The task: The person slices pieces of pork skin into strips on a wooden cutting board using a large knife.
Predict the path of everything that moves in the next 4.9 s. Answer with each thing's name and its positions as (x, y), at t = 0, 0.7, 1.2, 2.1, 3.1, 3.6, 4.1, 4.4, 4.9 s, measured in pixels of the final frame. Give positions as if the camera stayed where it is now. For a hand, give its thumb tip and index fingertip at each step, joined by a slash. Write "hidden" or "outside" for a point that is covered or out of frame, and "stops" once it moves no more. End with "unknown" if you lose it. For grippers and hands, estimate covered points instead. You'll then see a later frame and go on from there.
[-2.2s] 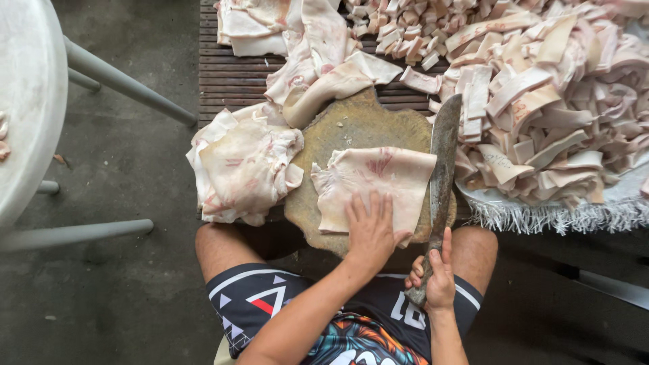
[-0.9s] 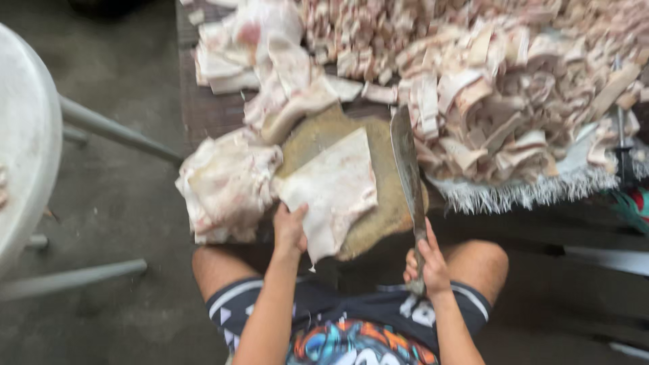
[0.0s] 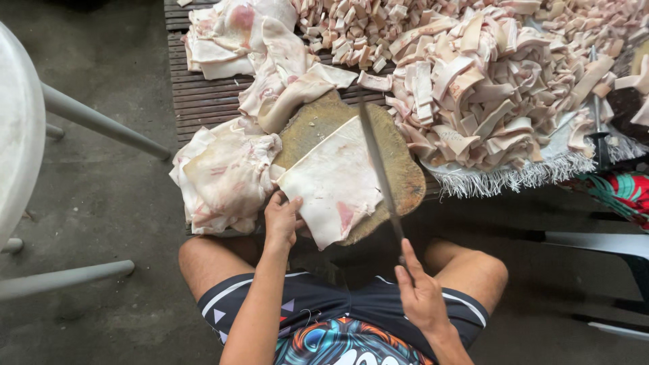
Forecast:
large knife: (382, 177) (561, 162) (354, 187) (373, 163) (407, 177) (400, 180) (357, 188) (378, 155) (360, 182)
pork skin sheet with a pink spot: (333, 185) (334, 191) (329, 186) (309, 193) (254, 163) stops
tapered pork skin piece: hidden hidden hidden (349, 159) (361, 156) (355, 204) (343, 208) (337, 200) (331, 197)
left hand: (301, 198)/(294, 190) (301, 199)/(293, 189) (293, 200)/(287, 193) (288, 203)/(279, 196) (387, 188)/(360, 180) (320, 206)/(311, 188) (312, 194)/(304, 191) (299, 197)/(295, 191) (299, 198)/(296, 196)
right hand: (400, 267)/(406, 238) (448, 291)/(472, 270) (386, 264)/(386, 235) (390, 267)/(400, 244) (410, 242)/(422, 218) (407, 243)/(416, 219) (378, 267)/(382, 239) (393, 252)/(402, 222) (382, 251)/(383, 227)

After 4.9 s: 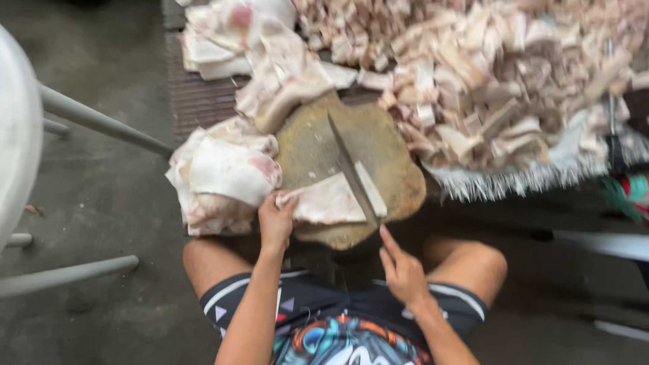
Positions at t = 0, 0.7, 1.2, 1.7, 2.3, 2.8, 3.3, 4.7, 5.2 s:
large knife: (358, 185) (365, 174) (346, 197) (376, 181) (379, 168) (351, 179) (355, 190) (406, 168) (426, 181)
tapered pork skin piece: (330, 200) (330, 201) (332, 203) (341, 190) (345, 191) (344, 192) (348, 196) (348, 176) (360, 166)
short pork skin strips: (371, 190) (371, 190) (371, 190) (390, 180) (388, 178) (388, 178) (388, 178) (388, 178) (368, 167)
left hand: (297, 201)/(294, 199) (312, 210)/(304, 197) (311, 205)/(303, 191) (321, 197)/(319, 181) (341, 174)/(339, 165) (324, 212)/(322, 207) (315, 214)/(315, 207) (366, 181)/(334, 173) (360, 188)/(347, 167)
right hand: (381, 254)/(382, 230) (388, 255)/(391, 228) (369, 273)/(372, 246) (399, 249)/(402, 221) (397, 258)/(405, 227) (383, 267)/(386, 235) (376, 262)/(378, 233) (414, 262)/(426, 231) (424, 268)/(437, 240)

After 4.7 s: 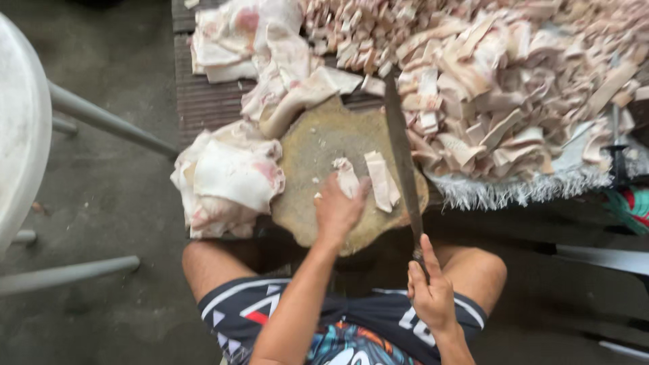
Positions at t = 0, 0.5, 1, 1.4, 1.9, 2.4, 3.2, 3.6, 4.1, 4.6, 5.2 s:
large knife: (405, 172) (425, 185) (452, 169) (376, 193) (380, 198) (403, 184) (447, 141) (392, 164) (361, 177) (346, 185) (397, 139)
pork skin sheet with a pink spot: (237, 175) (237, 175) (237, 175) (245, 173) (255, 164) (342, 201) (336, 200) (337, 208) (331, 201) stops
tapered pork skin piece: (347, 179) (360, 170) hidden hidden hidden hidden hidden hidden hidden hidden hidden
short pork skin strips: (381, 180) (367, 170) hidden hidden hidden hidden hidden hidden hidden hidden hidden
left hand: (365, 185)/(333, 176) (359, 192)/(346, 171) (347, 148)/(341, 136) (277, 191)/(274, 216) (257, 168)/(257, 179) (308, 204)/(305, 188) (299, 213)/(294, 192) (309, 216)/(306, 186) (313, 220)/(309, 193) (315, 211)/(309, 188) (314, 213)/(305, 190)
right hand: (411, 266)/(424, 235) (421, 273)/(435, 245) (434, 276)/(458, 247) (387, 272)/(396, 242) (393, 269)/(402, 241) (407, 271)/(419, 242) (412, 279)/(435, 262) (410, 260)/(419, 228) (383, 258)/(387, 231) (377, 265)/(380, 237) (397, 291)/(406, 274)

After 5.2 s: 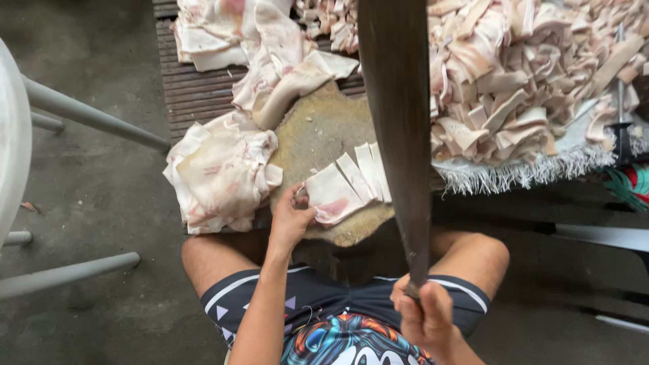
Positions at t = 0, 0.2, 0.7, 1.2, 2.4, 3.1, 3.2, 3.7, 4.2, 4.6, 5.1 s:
large knife: (403, 132) (338, 186) (355, 149) (404, 157) (473, 151) (391, 180) (389, 186) (407, 189) (400, 183) (408, 183) (399, 176)
pork skin sheet with a pink spot: (333, 194) (334, 194) (327, 190) (343, 181) (380, 152) hidden hidden hidden hidden hidden hidden
thick pork skin sheet with pink patches: (288, 91) (288, 91) (288, 91) (288, 91) (288, 91) (316, 85) (320, 81) (363, 173) (343, 172) (351, 171) (362, 179)
left hand: (316, 206)/(305, 182) (318, 207)/(308, 182) (292, 202)/(291, 193) (378, 182)/(325, 160) (397, 157)/(379, 138) (309, 112)/(292, 105) (314, 106)/(298, 91) (309, 152)/(336, 165) (309, 188)/(312, 184) (337, 174)/(324, 138) (380, 161)/(379, 143)
right hand: (401, 288)/(410, 273) (370, 263)/(371, 235) (376, 275)/(385, 257) (408, 269)/(421, 238) (456, 260)/(479, 233) (403, 264)/(411, 239) (401, 261)/(410, 232) (422, 253)/(427, 227) (414, 261)/(422, 233) (414, 254)/(423, 228) (411, 244)/(418, 219)

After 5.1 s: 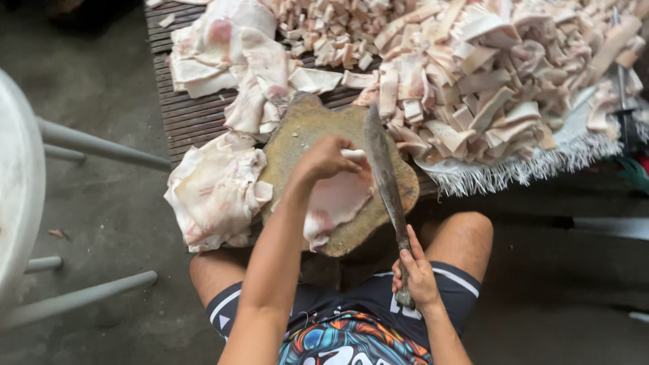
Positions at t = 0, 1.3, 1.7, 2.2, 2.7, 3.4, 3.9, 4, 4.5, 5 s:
large knife: (386, 185) (384, 176) (383, 178) (381, 177) (386, 176) (404, 179) (368, 176) (382, 165) (381, 169) (349, 168)
thick pork skin sheet with pink patches: (340, 195) (324, 179) (327, 180) (320, 180) (325, 178) (335, 202) (341, 200) (349, 189) (334, 204) (331, 206)
left hand: (362, 173)/(361, 154) (316, 220)/(331, 203) (309, 216)/(332, 203) (361, 222)/(357, 181) (320, 196)/(329, 177) (305, 206)/(308, 194) (325, 177)/(329, 169) (341, 160)/(349, 151) (305, 194)/(311, 190) (293, 202)/(297, 195)
right hand: (402, 251)/(408, 225) (398, 243)/(402, 219) (398, 245)/(402, 221) (398, 242)/(401, 220) (401, 241)/(403, 218) (409, 263)/(419, 233) (393, 267)/(399, 235) (399, 266)/(411, 234) (399, 267)/(409, 235) (377, 246)/(378, 217)

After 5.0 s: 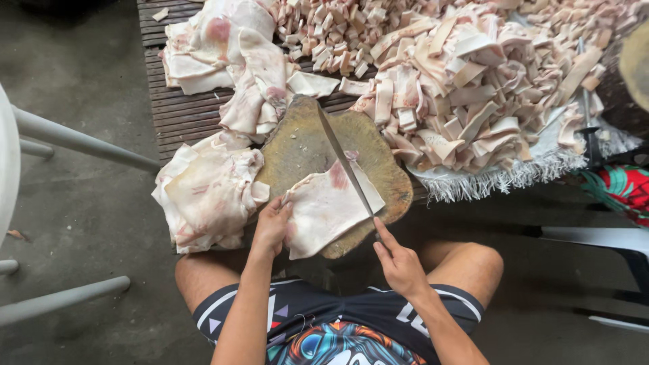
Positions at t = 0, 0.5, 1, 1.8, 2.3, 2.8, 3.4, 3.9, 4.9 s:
large knife: (349, 170) (352, 180) (459, 128) (341, 181) (355, 164) (360, 170) (348, 140) (347, 162) (342, 152)
thick pork skin sheet with pink patches: (330, 208) (330, 208) (328, 206) (324, 204) (318, 199) (328, 210) (324, 189) (318, 187) (326, 187)
pink-tinged pork skin strips: hidden hidden (363, 178) (363, 178) (360, 180) (380, 169) (378, 152) stops
left hand: (291, 205)/(295, 198) (291, 204)/(296, 197) (292, 202)/(295, 194) (298, 200)/(301, 198) (303, 197)/(295, 190) (320, 193)/(322, 188) (294, 206)/(287, 192) (298, 210)/(288, 192) (328, 202)/(311, 205)
right hand: (376, 246)/(377, 217) (382, 250)/(381, 227) (412, 277)/(424, 268) (371, 257)/(368, 235) (386, 232)/(387, 206) (392, 246)/(393, 221) (400, 263)/(406, 228) (382, 250)/(382, 222) (380, 257)/(383, 225)

